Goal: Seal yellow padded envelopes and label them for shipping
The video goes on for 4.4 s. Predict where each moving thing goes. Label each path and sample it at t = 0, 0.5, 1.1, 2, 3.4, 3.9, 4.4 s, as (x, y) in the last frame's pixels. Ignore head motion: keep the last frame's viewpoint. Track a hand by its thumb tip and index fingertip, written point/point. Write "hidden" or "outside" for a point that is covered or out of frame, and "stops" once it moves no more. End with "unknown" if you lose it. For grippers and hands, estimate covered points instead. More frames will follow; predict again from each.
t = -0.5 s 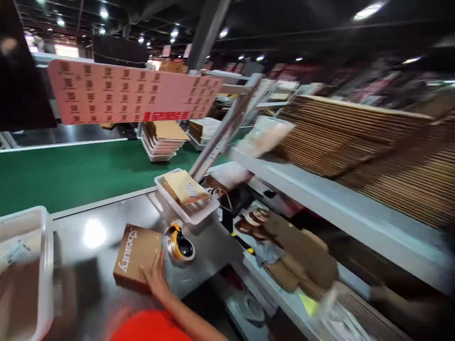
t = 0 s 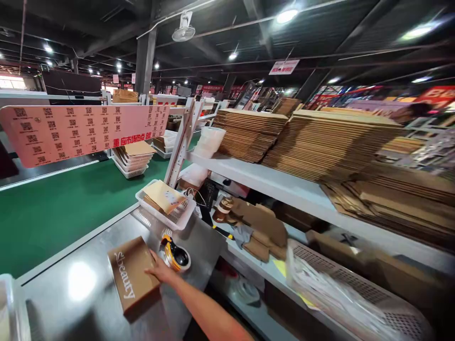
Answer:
white shipping label: hidden (116, 304) (162, 282) (221, 288) hidden (127, 266) (128, 269)
right hand: (142, 271)/(142, 248) (118, 316)/(115, 311) (186, 291)/(176, 298) (256, 300)/(240, 309) unknown

